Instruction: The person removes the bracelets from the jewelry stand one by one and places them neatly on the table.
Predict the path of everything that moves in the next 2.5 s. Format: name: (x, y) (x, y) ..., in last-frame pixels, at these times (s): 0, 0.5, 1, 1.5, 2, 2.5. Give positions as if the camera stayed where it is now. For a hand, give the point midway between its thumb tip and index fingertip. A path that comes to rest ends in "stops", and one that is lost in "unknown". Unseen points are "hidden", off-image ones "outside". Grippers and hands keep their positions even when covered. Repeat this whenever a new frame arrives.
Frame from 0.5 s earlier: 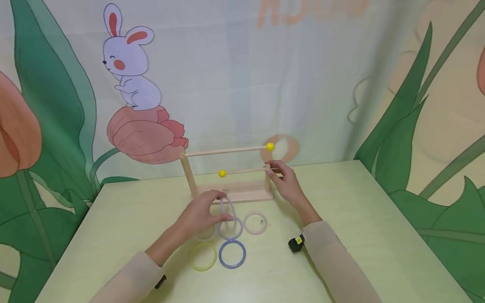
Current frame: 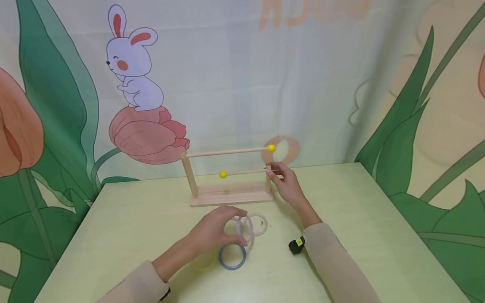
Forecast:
pale lavender translucent bracelet: (246, 231) (257, 250) (260, 251) stops
left hand: (246, 223) (259, 237) (260, 241) stops

